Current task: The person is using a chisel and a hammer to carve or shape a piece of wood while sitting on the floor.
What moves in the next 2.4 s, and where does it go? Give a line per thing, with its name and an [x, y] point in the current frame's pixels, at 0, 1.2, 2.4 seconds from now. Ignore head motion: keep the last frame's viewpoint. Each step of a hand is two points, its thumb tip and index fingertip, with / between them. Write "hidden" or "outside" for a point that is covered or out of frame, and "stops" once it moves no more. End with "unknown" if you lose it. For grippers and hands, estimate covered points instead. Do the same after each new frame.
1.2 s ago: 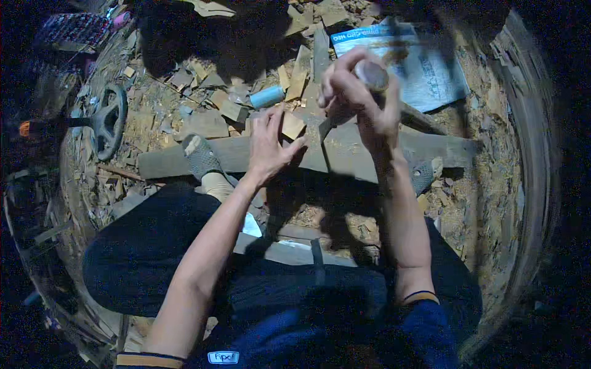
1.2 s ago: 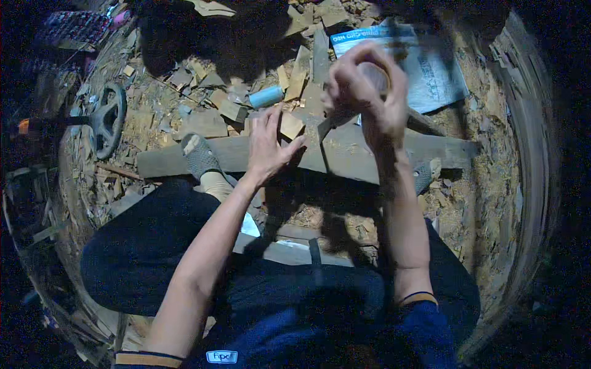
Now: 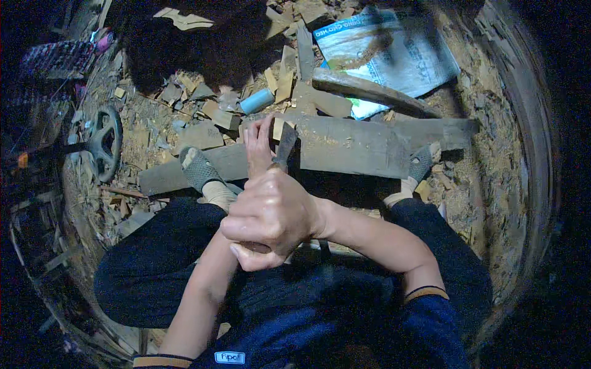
long chisel with wooden handle: [279, 168] [293, 109] [325, 95]
right hand: [240, 240]/[250, 228] [304, 77]/[298, 94] [319, 36]/[313, 59]

